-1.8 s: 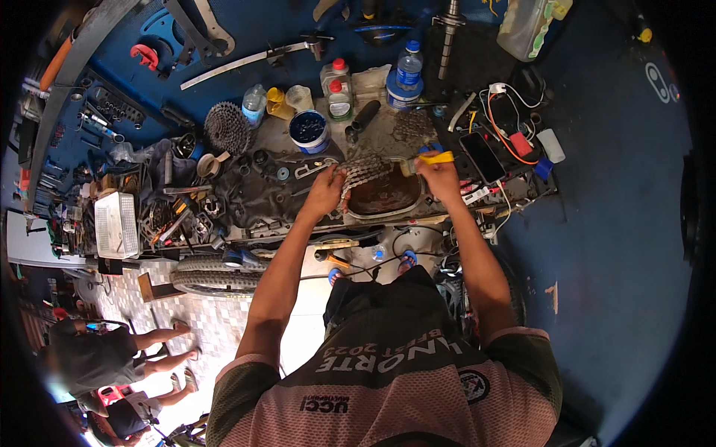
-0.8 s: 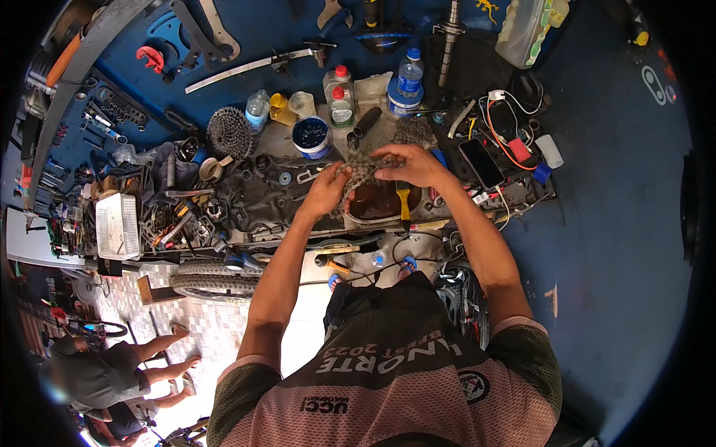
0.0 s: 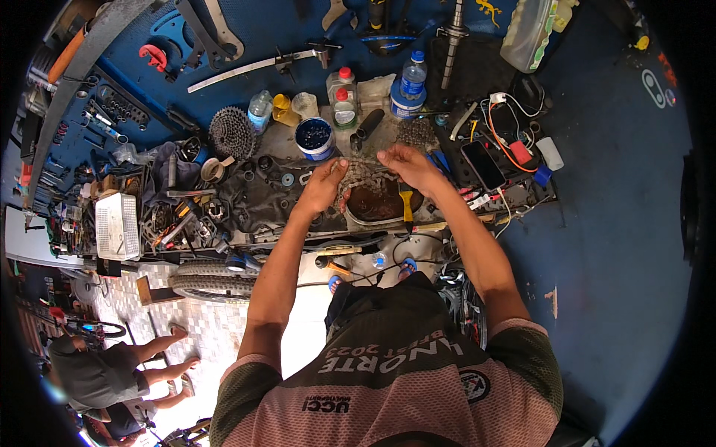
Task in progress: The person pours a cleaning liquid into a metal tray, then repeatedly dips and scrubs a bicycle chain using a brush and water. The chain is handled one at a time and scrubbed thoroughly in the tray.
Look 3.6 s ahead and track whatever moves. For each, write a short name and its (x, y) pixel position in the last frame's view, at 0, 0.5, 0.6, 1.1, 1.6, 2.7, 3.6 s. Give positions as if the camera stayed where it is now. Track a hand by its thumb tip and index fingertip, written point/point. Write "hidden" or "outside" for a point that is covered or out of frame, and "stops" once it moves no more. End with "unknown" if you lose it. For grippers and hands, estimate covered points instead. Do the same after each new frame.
dirty bicycle chain: (364, 173) (357, 159) (358, 157) (372, 161) (375, 160) (375, 171) (383, 163)
left hand: (347, 161)/(353, 174) (334, 143)/(345, 155) (336, 145)/(348, 153) (366, 170)/(371, 166) (362, 152)/(360, 144) (374, 179)/(363, 168) (368, 167)/(366, 165)
right hand: (376, 154)/(383, 164) (379, 165)/(382, 174) (377, 162)/(379, 171) (378, 148)/(384, 144) (377, 156)/(383, 143) (381, 173)/(383, 158) (384, 157)/(388, 143)

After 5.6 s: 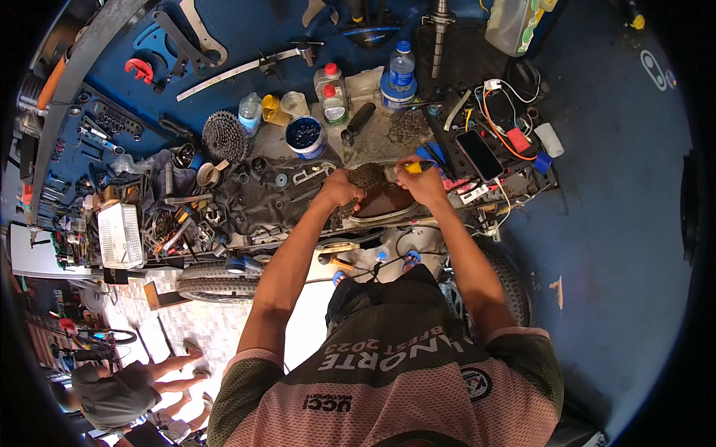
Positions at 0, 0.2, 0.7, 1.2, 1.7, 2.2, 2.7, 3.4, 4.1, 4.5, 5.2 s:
yellow-handled paintbrush: (411, 169) (399, 166) (410, 167) (406, 167) (401, 168) (402, 168) (387, 179) (417, 171) (388, 178) (410, 167) (405, 178)
right hand: (394, 171)/(400, 167) (378, 169)/(385, 163) (385, 172)/(392, 167) (385, 171)/(394, 166) (376, 172)/(385, 168) (380, 171)/(388, 166) (375, 183)/(379, 174) (400, 167)/(404, 169) (375, 168)/(384, 173) (392, 160)/(400, 170) (396, 171)/(405, 172)

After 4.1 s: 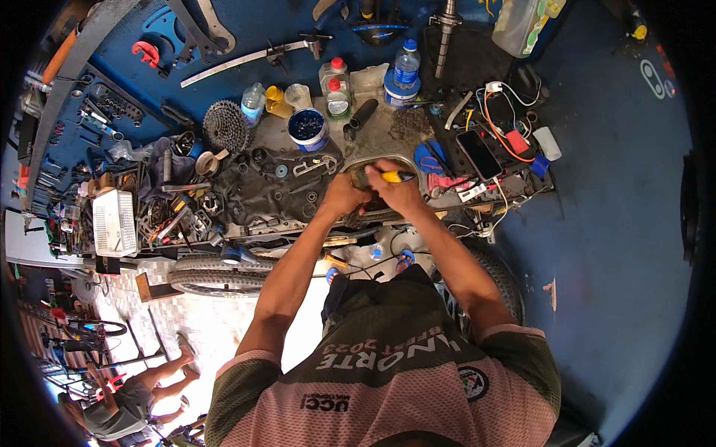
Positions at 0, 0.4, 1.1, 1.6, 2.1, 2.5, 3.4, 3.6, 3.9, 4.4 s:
dirty bicycle chain: (358, 181) (365, 176) (356, 171) (363, 181) (363, 168) (354, 165) (345, 155) (355, 132) (376, 115) (388, 115)
yellow-handled paintbrush: (389, 177) (411, 167) (406, 178) (393, 177) (402, 170) (402, 187) stops
water bottle with blue cap and dark blue label: (406, 65) (406, 65) (406, 65) (406, 65) (406, 65) (406, 65) (400, 91) (402, 125) (405, 132) (412, 130)
left hand: (366, 198)/(363, 193) (365, 195)/(358, 189) (357, 188)/(348, 183) (370, 197)/(366, 191) (364, 186)/(358, 178) (364, 180)/(357, 172) (355, 172)/(350, 164) (365, 147)/(360, 137) (389, 129)/(385, 119) (402, 126)/(399, 117)
right hand: (376, 167)/(385, 172) (393, 159)/(401, 169) (396, 170)/(405, 172) (374, 170)/(380, 175) (396, 171)/(405, 168) (413, 149)/(410, 133) (397, 72)/(409, 65) (397, 109)/(408, 101) (402, 118)/(419, 112) (411, 123)/(421, 115)

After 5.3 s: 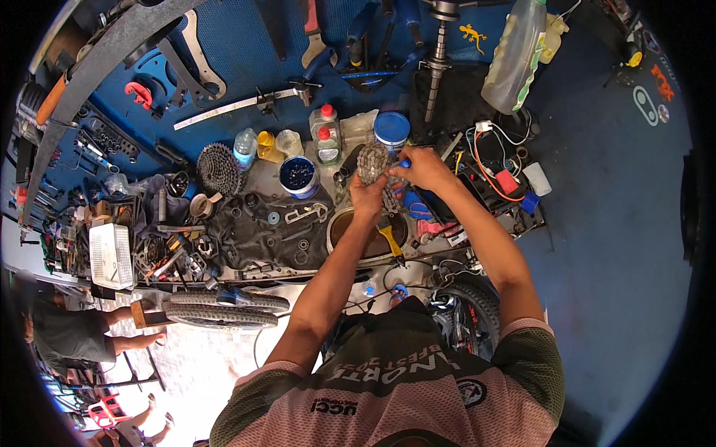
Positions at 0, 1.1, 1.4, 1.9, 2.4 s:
dirty bicycle chain: (373, 163) (383, 152) (388, 156) (380, 153) (314, 174)
water bottle with blue cap and dark blue label: (397, 177) (405, 173) (409, 176) (400, 181) (393, 191)
left hand: (386, 172)/(384, 164) (396, 163)/(392, 152) (401, 167)/(396, 155) (394, 164)/(390, 154) (328, 181)/(322, 172)
right hand: (391, 173)/(405, 160) (405, 163)/(416, 152) (409, 166)/(419, 156) (400, 172)/(402, 159) (399, 178)/(407, 161)

